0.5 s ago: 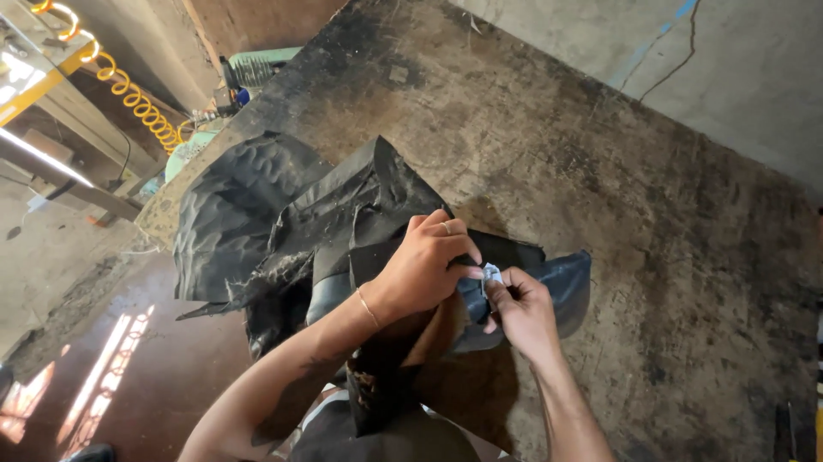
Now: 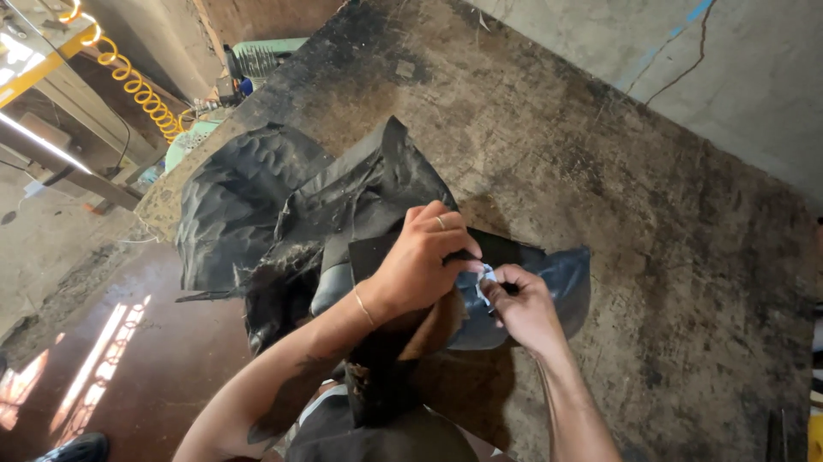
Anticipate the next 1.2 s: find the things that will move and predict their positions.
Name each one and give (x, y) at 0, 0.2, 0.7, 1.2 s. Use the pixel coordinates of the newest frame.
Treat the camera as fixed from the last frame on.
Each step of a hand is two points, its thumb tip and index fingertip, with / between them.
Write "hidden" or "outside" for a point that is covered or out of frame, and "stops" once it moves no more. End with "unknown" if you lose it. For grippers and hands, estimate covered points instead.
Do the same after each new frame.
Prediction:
black and blue leather seat cover: (366, 244) (362, 242) (347, 253) (360, 260)
small razor blade: (486, 278) (492, 276) (507, 276) (521, 290)
left hand: (485, 273)/(475, 258) (457, 247)/(448, 237) (405, 233)/(407, 230) (461, 293)/(460, 286)
right hand: (488, 285)/(483, 293) (494, 279)/(490, 285) (506, 280)/(501, 285) (517, 290)/(508, 290)

